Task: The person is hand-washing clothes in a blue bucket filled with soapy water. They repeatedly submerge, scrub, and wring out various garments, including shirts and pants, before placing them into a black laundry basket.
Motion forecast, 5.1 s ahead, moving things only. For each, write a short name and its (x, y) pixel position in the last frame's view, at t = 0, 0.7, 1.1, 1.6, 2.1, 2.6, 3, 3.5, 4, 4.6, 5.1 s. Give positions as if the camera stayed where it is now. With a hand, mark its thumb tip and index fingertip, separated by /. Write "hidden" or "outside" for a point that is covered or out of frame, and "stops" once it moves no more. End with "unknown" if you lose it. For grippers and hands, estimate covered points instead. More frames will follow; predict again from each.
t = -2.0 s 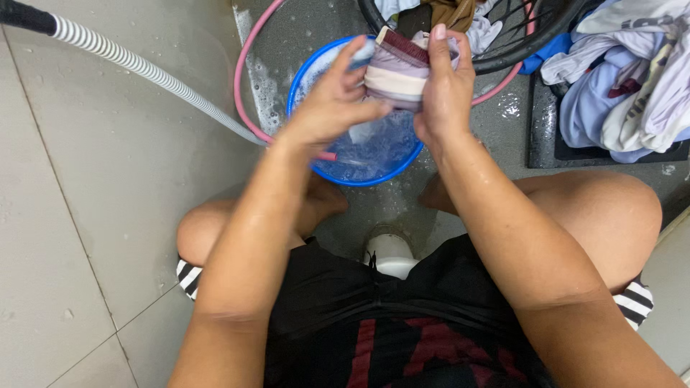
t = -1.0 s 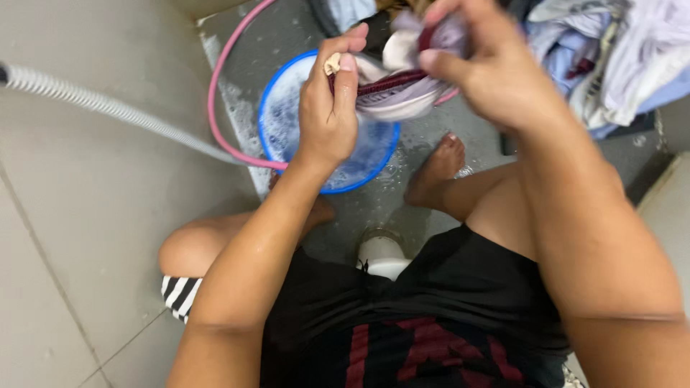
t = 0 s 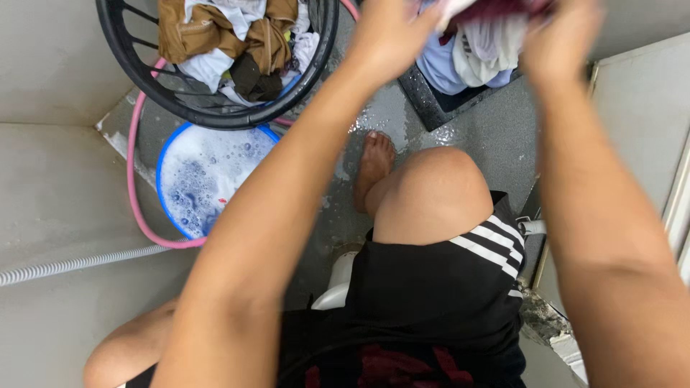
lilac garment with maroon and cream bands: (491, 9) (483, 35) stops
pale white garment: hidden (249, 172) (225, 172) (146, 211) (256, 184) (122, 184) (127, 203) (126, 213) (175, 218) (163, 207) (359, 57)
right hand: (535, 35)/(535, 18) (271, 158)/(253, 127) (253, 178)/(252, 152) (204, 179)/(209, 158) (285, 175)/(289, 166) (134, 185)/(116, 167) (226, 205)/(185, 148) (195, 186)/(182, 141) (197, 203)/(200, 196) (200, 136)/(202, 135) unknown

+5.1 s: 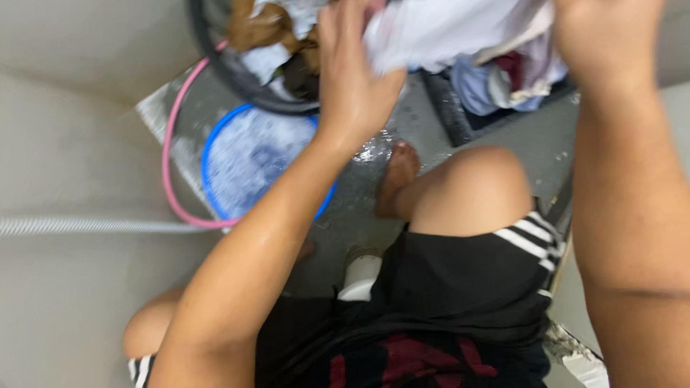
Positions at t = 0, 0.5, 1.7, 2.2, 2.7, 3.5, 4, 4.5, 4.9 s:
pale white garment: (453, 30) (549, 3) (520, 15) (528, 31) stops
bunch of brown, olive and white clothes: (275, 41) (275, 41) (275, 41) (275, 41) (297, 33) (243, 77) (245, 157) (289, 145) (286, 159)
left hand: (389, 62)/(369, 16) (488, 34)/outside (337, 167)/(334, 148) (299, 180)/(286, 152) (284, 181)/(274, 152) (231, 174)/(115, 115) (294, 192)/(260, 149) (297, 177)/(298, 169) (282, 175)/(276, 158)

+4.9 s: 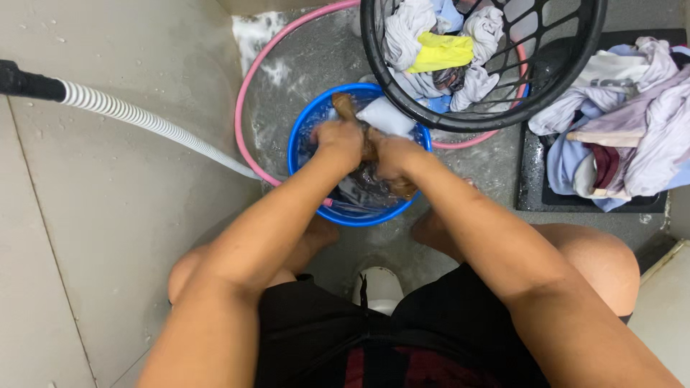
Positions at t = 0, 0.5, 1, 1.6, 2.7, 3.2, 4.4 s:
bunch of brown, olive and white clothes: (372, 145) (375, 157) (364, 174) (374, 149) (376, 142) (389, 183) (389, 183)
bunch of white, grey and yellow clothes: (431, 50) (431, 50) (431, 50) (431, 50) (433, 36) (518, 19) (358, 147)
left hand: (350, 155)/(350, 135) (342, 175)/(343, 148) (353, 151)/(349, 141) (371, 181)/(370, 134) (377, 184)/(379, 137) (403, 146)/(385, 75) (341, 183)/(347, 122)
right hand: (381, 175)/(375, 142) (378, 182)/(358, 144) (370, 166)/(370, 153) (423, 52)/(430, 36) (427, 65)/(451, 30) (545, 56)/(565, 20) (378, 179)/(378, 147)

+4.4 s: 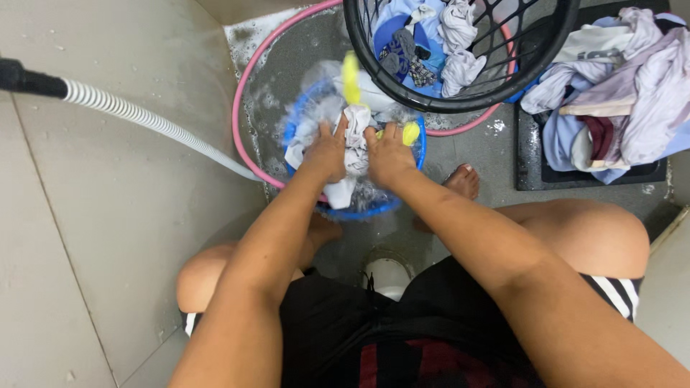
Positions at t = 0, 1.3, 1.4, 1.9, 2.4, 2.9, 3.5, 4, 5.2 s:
bunch of white, grey and yellow clothes: (354, 135) (357, 155) (365, 156) hidden hidden hidden hidden hidden hidden
bunch of blue and grey clothes: (410, 52) (410, 52) (410, 52) (401, 37) (404, 59) outside (354, 142) (354, 114) (342, 109)
left hand: (341, 173)/(342, 113) (359, 192)/(350, 185) (356, 196)/(348, 189) (362, 201)/(353, 197) (360, 200)/(351, 195) (362, 140)/(353, 129) (342, 151)/(302, 81) (351, 162)/(333, 101) (355, 166)/(344, 122)
right hand: (376, 166)/(374, 134) (407, 50)/(409, 42) (415, 50)/(429, 25) (402, 92)/(413, 31) (422, 79)/(428, 56) (475, 6)/(485, 2) (367, 158)/(381, 138) (361, 159)/(380, 143) (367, 164)/(358, 164)

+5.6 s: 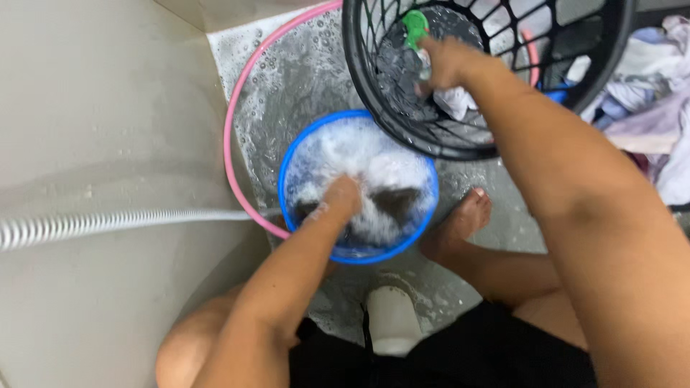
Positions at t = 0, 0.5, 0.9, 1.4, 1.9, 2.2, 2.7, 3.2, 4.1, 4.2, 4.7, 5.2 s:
bunch of grey, green and white clothes: (423, 70) (428, 69) (447, 73) (536, 234) (338, 198) (353, 175) (348, 179) (352, 180) (363, 164) stops
black plastic laundry basket: (483, 56) (483, 56) (483, 56) (483, 56) (483, 56) (483, 56) (499, 58) (540, 124) (627, 156) (610, 156) (531, 87) (522, 125)
white garment: hidden hidden hidden hidden hidden hidden hidden hidden (367, 188) (367, 188) (367, 194) (349, 185)
left hand: (359, 206)/(354, 189) (363, 213)/(359, 200) (362, 204)/(358, 190) (349, 169)/(343, 153) (349, 221)/(353, 150) (343, 199)/(345, 171) (362, 204)/(360, 148) (367, 204)/(362, 145) (361, 201)/(356, 143) (362, 201)/(357, 143) (367, 198)/(363, 160) (319, 172)/(327, 151)
right hand: (419, 93)/(419, 41) (420, 118)/(404, 87) (457, 80)/(445, 54) (560, 196)/(560, 121) (365, 207)/(342, 171) (369, 192)/(359, 182) (570, 102)/(584, 81) outside outside outside (653, 60)/(662, 67) (595, 66)/(600, 57)

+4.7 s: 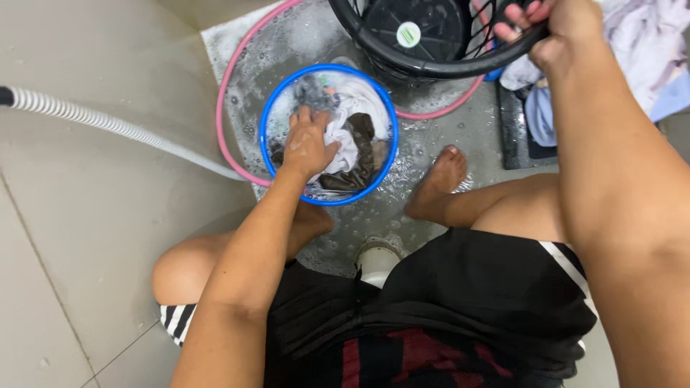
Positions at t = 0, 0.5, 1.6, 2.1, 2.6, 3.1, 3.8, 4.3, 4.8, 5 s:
black plastic laundry basket: (437, 24) (418, 31) (389, 27) stops
white garment: (339, 145) (324, 141) (345, 127) (353, 117) (345, 129) (343, 132) (353, 114) (339, 135) (351, 162) (348, 136)
left hand: (338, 146)/(331, 115) (297, 128)/(302, 111) (340, 158)/(335, 110) (332, 119)/(299, 111) (324, 137)/(333, 112) (329, 152)/(334, 128) (286, 103)/(287, 87) (336, 148)/(329, 126) (340, 176)/(342, 164) (340, 150)/(342, 131)
right hand: (541, 3)/(547, 6) (483, 4)/outside (343, 138)/(357, 111) (392, 112)/(379, 87) (365, 146)/(367, 131) (370, 147)/(370, 145) (351, 141)/(345, 108) (356, 131)/(352, 112) (369, 162)/(369, 153) (355, 139)/(354, 124)

